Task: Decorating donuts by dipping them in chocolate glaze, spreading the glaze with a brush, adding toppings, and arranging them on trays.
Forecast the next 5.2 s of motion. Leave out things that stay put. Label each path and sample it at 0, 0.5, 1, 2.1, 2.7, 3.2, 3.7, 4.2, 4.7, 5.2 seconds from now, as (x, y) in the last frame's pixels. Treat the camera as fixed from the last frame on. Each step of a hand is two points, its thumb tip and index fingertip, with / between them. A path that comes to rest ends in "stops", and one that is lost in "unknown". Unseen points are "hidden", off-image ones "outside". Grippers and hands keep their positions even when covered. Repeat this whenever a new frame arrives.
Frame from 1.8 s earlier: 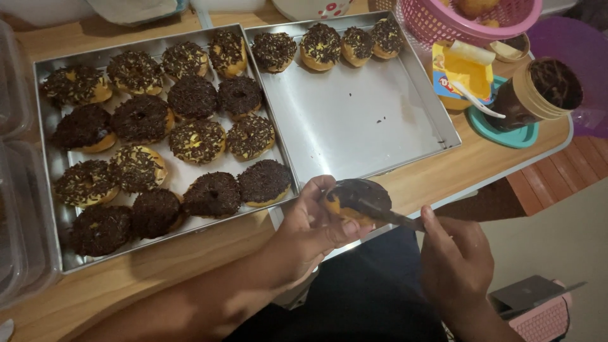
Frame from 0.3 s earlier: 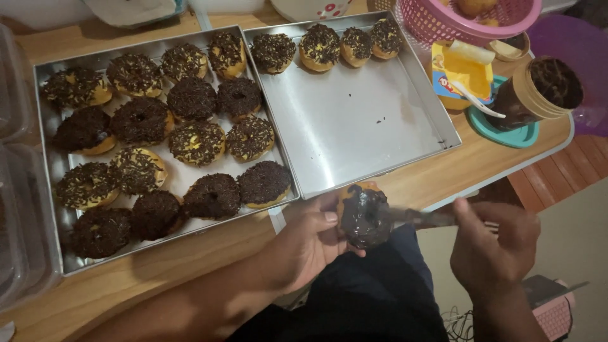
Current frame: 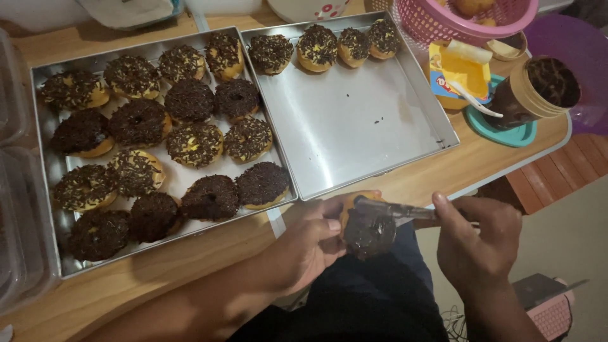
chocolate-glazed donut: (368, 226) (368, 226) (368, 230) (363, 218) (357, 215) (361, 216) (364, 211) (364, 206) (376, 216) outside
metal table knife: (415, 212) (419, 204) (403, 216) (427, 216) outside (577, 90) (582, 93) (568, 88) (568, 88) hidden
left hand: (342, 227)/(378, 198) (340, 226)/(373, 203) (344, 229)/(383, 204) (337, 217)/(375, 203) (330, 213)/(365, 198) (333, 215)/(367, 196) (334, 209)/(364, 190) (331, 197)/(372, 194) (339, 205)/(377, 195) (341, 187)/(383, 219)
right hand: (444, 200)/(437, 195) (446, 198)/(440, 187) (439, 209)/(423, 197) (454, 206)/(448, 197) outside (592, 110)/(595, 108) (603, 113)/outside (421, 189)/(362, 169) (411, 226)/(360, 187) outside

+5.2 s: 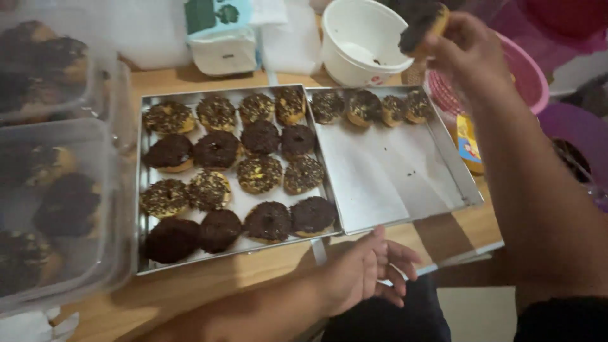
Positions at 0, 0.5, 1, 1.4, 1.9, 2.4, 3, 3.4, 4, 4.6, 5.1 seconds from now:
chocolate-glazed donut: (423, 28) hidden hidden hidden hidden (353, 49) (389, 23) (398, 30) (351, 159) (339, 146) (331, 140)
left hand: (381, 227)/(418, 261) (389, 232)/(406, 267) (384, 231)/(402, 266) (384, 231)/(398, 264) (384, 234)/(402, 268) (374, 232)/(392, 264) (375, 235)/(394, 269) (373, 232)/(390, 266) stops
right hand: (426, 39)/(432, 26) (355, 64)/(348, 56) (352, 55)/(342, 51) (358, 61)/(345, 55) (363, 63)/(350, 59) (355, 63)/(351, 51) (405, 11)/(374, 20) (415, 22)/(387, 18) (362, 145)/(348, 163) (351, 111)/(342, 140) (356, 112)/(343, 127)

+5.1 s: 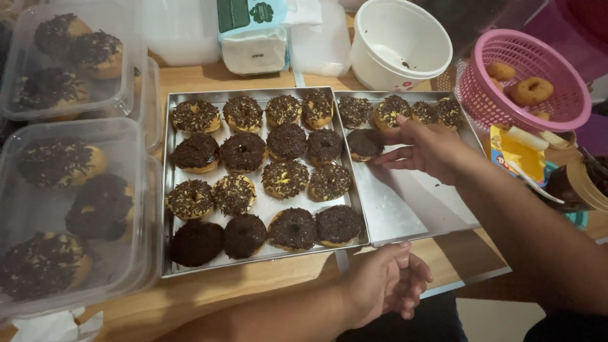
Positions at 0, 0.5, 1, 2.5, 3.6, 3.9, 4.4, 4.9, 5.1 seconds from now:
golden ring donut: (533, 90) (533, 90) hidden (447, 260) (444, 268) (449, 258) (430, 256) (430, 263) (427, 263)
left hand: (408, 243)/(425, 279) (406, 248)/(425, 285) (401, 247)/(420, 283) (443, 292)/(435, 242) (441, 283)/(441, 244) (445, 286)/(434, 256) (425, 256)/(435, 235) stops
right hand: (396, 118)/(378, 132) (541, 55)/(536, 67) (504, 105)/(514, 98) (472, 274)/(473, 248) (457, 290)/(470, 265) (485, 270)/(455, 260) (433, 294)/(467, 267) outside outside

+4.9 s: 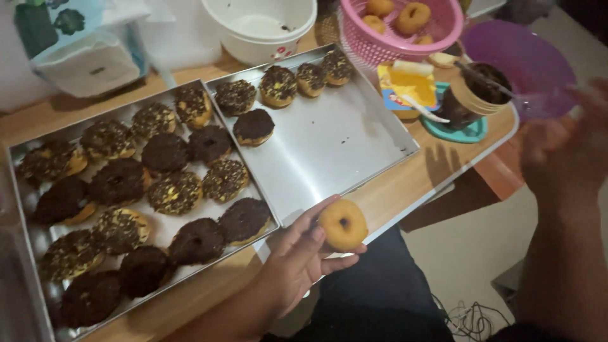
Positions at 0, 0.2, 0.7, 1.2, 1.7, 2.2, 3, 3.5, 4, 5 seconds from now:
metal table knife: (501, 89) (501, 89) (535, 86) (513, 90) (522, 100) (535, 95) (387, 208) (397, 209) (402, 210) (389, 217)
left hand: (321, 230)/(334, 199) (319, 229)/(333, 199) (315, 228)/(333, 202) (318, 229)/(333, 209) (319, 228)/(333, 200) (335, 241)/(331, 198) (338, 247)/(340, 198) (332, 239)/(335, 200) (332, 243)/(326, 204) (336, 251)/(328, 206)
right hand: (536, 120)/(557, 84) (526, 124)/(529, 87) (552, 111)/(555, 100) (529, 97)/(526, 95) (543, 100)/(538, 107) (553, 111)/(550, 117) (425, 204)/(422, 200) (439, 210)/(436, 207) (432, 210)/(431, 210) (408, 230)/(409, 220)

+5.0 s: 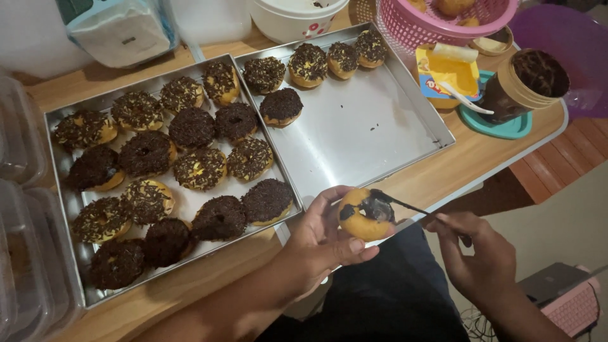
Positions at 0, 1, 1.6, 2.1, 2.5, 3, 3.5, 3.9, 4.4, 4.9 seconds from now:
metal table knife: (423, 212) (435, 214) (438, 226) (448, 232) (429, 227) (420, 218) (423, 215) (431, 212) (430, 219) (426, 220)
left hand: (364, 243)/(357, 195) (368, 249)/(357, 199) (370, 246)/(356, 198) (369, 246)/(355, 198) (356, 238)/(348, 195) (366, 251)/(358, 203) (365, 245)/(360, 201) (367, 245)/(363, 203) (360, 237)/(362, 199) (357, 238)/(372, 203)
right hand: (439, 227)/(441, 217) (477, 218)/(475, 218) (490, 230)/(483, 232) (478, 238)/(470, 227) (467, 217)/(464, 227) (449, 210)/(448, 216) (452, 204)/(455, 207) (465, 198)/(465, 208) (460, 207)/(462, 212) (456, 210)/(459, 213)

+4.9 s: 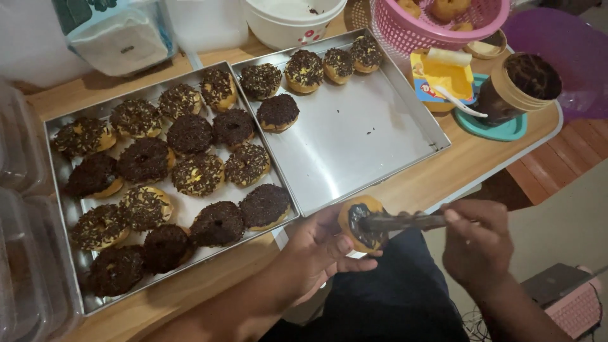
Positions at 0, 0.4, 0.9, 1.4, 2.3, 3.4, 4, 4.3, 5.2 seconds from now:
metal table knife: (421, 221) (414, 219) (413, 217) (450, 211) (428, 225) (420, 231) (427, 203) (411, 214) (406, 222)
golden ring donut: (363, 224) (370, 227) (371, 231) (365, 225) (364, 220) (358, 217) (358, 216) (353, 214) (346, 211)
left hand: (351, 240)/(367, 205) (359, 247)/(370, 204) (361, 255)/(370, 203) (353, 248)/(364, 197) (352, 242)/(361, 195) (353, 239)/(344, 199) (350, 237)/(344, 200) (354, 241)/(337, 199) (353, 238)/(329, 197)
right hand: (450, 210)/(452, 213) (443, 208)/(449, 213) (439, 207)/(445, 212) (481, 207)/(481, 212) (457, 228)/(453, 228) (458, 222)/(451, 225) (452, 213)/(448, 208) (433, 225)/(428, 221) (433, 230)/(433, 226)

